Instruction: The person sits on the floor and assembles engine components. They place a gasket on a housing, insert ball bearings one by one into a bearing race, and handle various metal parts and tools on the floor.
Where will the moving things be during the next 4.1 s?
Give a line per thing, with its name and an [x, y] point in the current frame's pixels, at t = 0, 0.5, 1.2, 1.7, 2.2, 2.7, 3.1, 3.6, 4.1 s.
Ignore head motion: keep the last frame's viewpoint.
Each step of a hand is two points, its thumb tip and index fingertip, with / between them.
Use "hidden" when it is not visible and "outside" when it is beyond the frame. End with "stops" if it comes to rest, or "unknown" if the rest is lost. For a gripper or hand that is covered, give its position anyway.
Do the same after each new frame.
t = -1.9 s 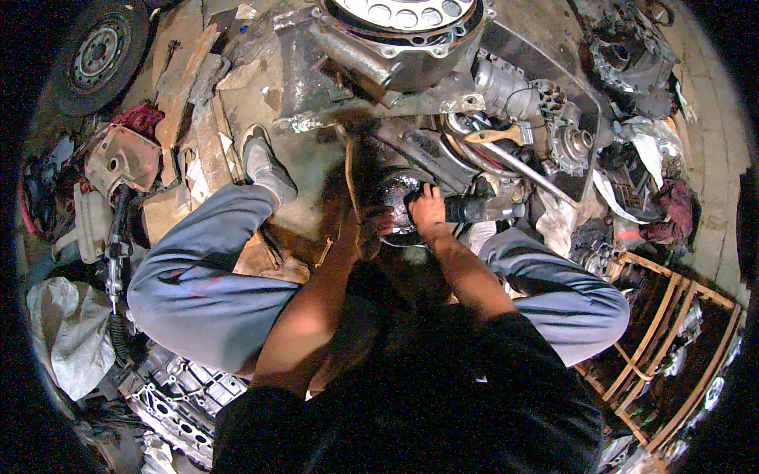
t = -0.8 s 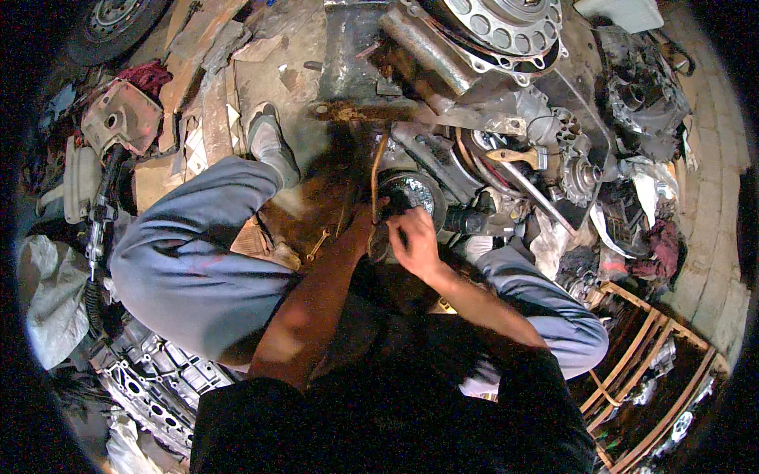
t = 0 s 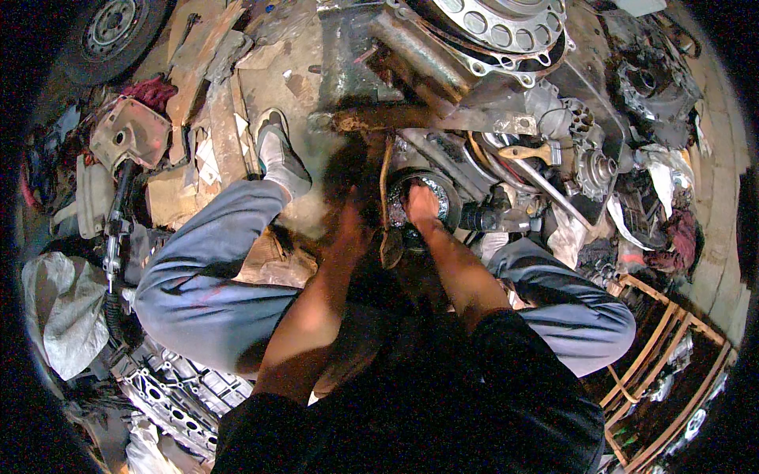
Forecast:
left hand: [354, 187]/[377, 184] [368, 187]/[386, 187] [366, 187]/[381, 189] [329, 191]/[333, 194] [352, 174]/[349, 175] [359, 112]/[358, 105] [367, 123]/[354, 110] [361, 119]/[354, 112] [343, 117]/[337, 108]
right hand: [405, 200]/[414, 193] [426, 191]/[419, 194] [385, 206]/[378, 205] [385, 197]/[380, 200] [389, 211]/[384, 213] [394, 215]/[390, 215] [399, 207]/[396, 206] [406, 204]/[403, 205] [411, 220]/[405, 213]

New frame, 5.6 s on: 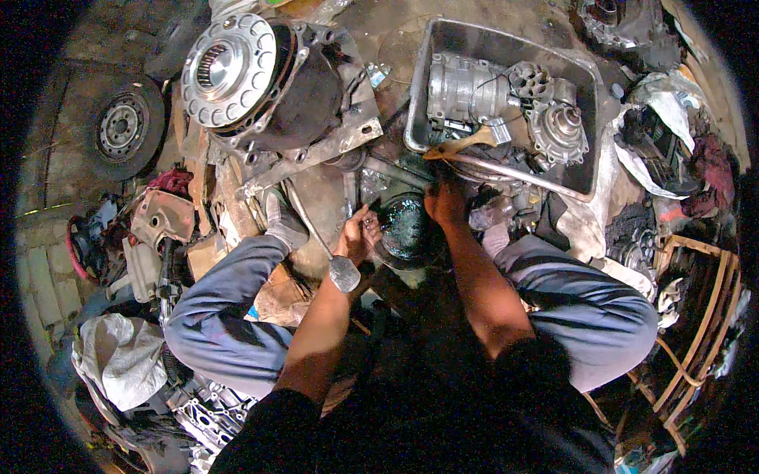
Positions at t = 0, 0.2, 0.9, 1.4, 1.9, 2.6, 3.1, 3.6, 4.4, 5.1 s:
round dark metal bowl: [407, 229] [407, 229] [407, 229] [407, 229] [407, 229] [407, 229] [407, 229] [419, 227] [409, 239] [399, 243]
handful of steel ball bearings: [370, 224] [370, 221] [392, 210] [394, 211] hidden hidden hidden hidden hidden hidden
left hand: [365, 204]/[365, 219] [367, 200]/[368, 215] [383, 191]/[390, 200] [384, 187]/[393, 199] [386, 188]/[398, 201] [368, 185]/[391, 183] [395, 194]/[407, 190] [362, 185]/[373, 192] [360, 188]/[366, 192] [358, 194]/[364, 196]
right hand: [428, 184]/[438, 167] [422, 183]/[429, 167] [451, 175]/[448, 166] [444, 180]/[447, 166] [437, 164]/[442, 159] [442, 175]/[446, 164] [410, 209]/[414, 198] [441, 242]/[450, 248] [452, 240]/[448, 234] [428, 241]/[436, 245]

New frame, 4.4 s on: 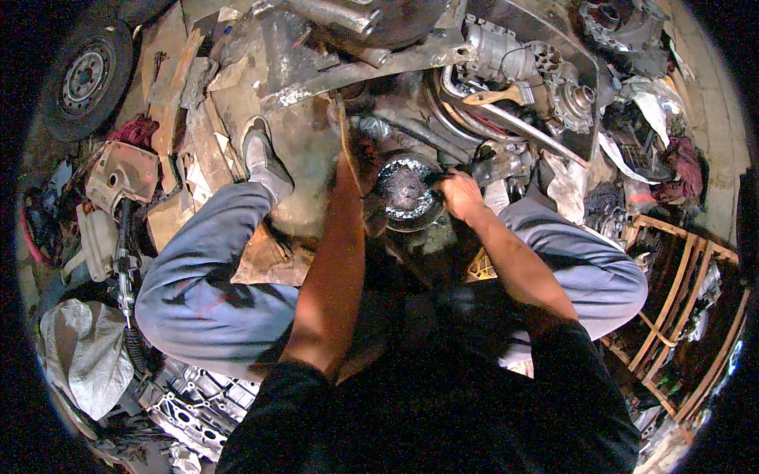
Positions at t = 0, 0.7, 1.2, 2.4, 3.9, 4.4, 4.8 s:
handful of steel ball bearings: hidden hidden hidden [412, 169] [387, 165] [373, 167] [353, 167]
left hand: [355, 138]/[362, 142] [351, 144]/[360, 146] [347, 143]/[354, 145] [403, 143]/[432, 145] [364, 136]/[404, 138] [347, 136]/[389, 137] [329, 140]/[365, 135]
right hand: [447, 196]/[442, 191] [419, 197]/[425, 202] [416, 195]/[423, 198] [447, 148]/[444, 157] [413, 217]/[405, 209] [392, 217]/[394, 219] [392, 215]/[386, 209]

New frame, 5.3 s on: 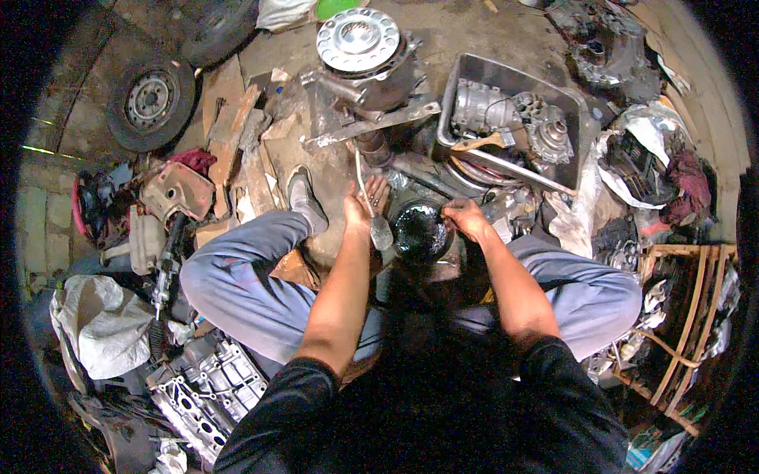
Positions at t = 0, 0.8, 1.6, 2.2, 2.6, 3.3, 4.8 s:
handful of steel ball bearings: [372, 201] [445, 241] [391, 244] hidden hidden [393, 216] [392, 220]
left hand: [350, 181]/[373, 176] [441, 226]/[455, 222] [384, 226]/[390, 231] [341, 220]/[345, 229] [345, 219]/[349, 228] [379, 197]/[400, 195] [379, 205]/[397, 199]
right hand: [443, 209]/[443, 210] [453, 226]/[454, 223] [431, 237]/[425, 229] [404, 250]/[397, 245] [401, 250]/[399, 245] [407, 209]/[406, 203] [422, 243]/[428, 244]

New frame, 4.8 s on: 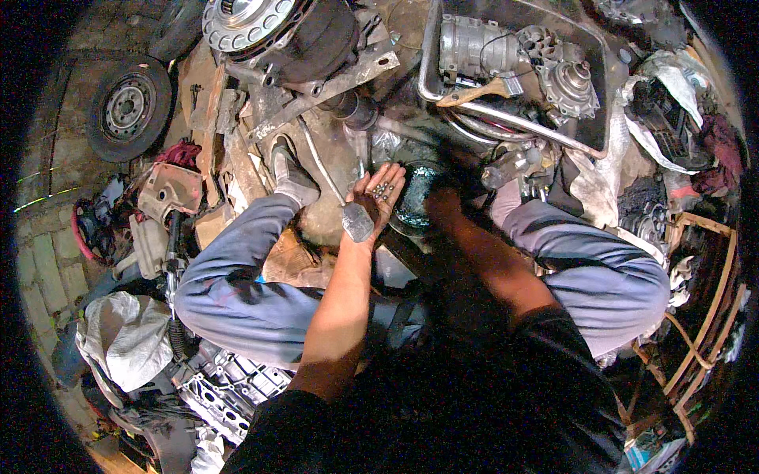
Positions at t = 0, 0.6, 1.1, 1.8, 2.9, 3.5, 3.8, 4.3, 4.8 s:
handful of steel ball bearings: [382, 191] [379, 190] [382, 190] [398, 182] [374, 193] stops
left hand: [365, 176]/[386, 165] [360, 174]/[385, 166] [356, 171]/[390, 164] [384, 162]/[406, 157] [356, 172]/[372, 172] stops
right hand: [428, 204]/[435, 203] [430, 206]/[434, 207] [431, 200]/[434, 194] [401, 182]/[414, 170] [438, 182]/[445, 172] [418, 173]/[419, 165] [419, 163]/[427, 160] [416, 161]/[431, 169] [417, 166]/[430, 168]

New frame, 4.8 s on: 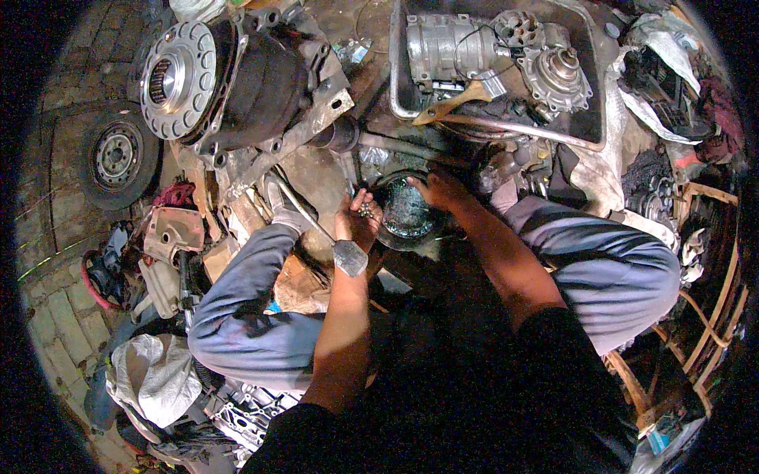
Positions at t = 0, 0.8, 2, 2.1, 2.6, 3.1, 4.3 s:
round dark metal bowl: [409, 211] [411, 213] [434, 232] [434, 232] [434, 232] [434, 232] hidden
handful of steel ball bearings: [365, 211] [373, 210] [345, 208] [344, 207] [337, 213] [360, 206] [664, 297]
stained white and grey rag: [599, 180] [599, 180] [599, 180] [599, 180] [599, 180] [599, 180] [608, 224]
left hand: [346, 194]/[363, 191] [353, 192]/[372, 190] [324, 193]/[341, 189] [321, 193]/[338, 187] [313, 199]/[330, 193] [335, 192]/[356, 188] [688, 220]/[697, 265]
right hand: [408, 179]/[423, 176] [430, 203]/[432, 193] [438, 187]/[436, 183] [433, 189]/[433, 188] [420, 192]/[421, 191] [408, 193]/[407, 186] [618, 273]/[614, 272]

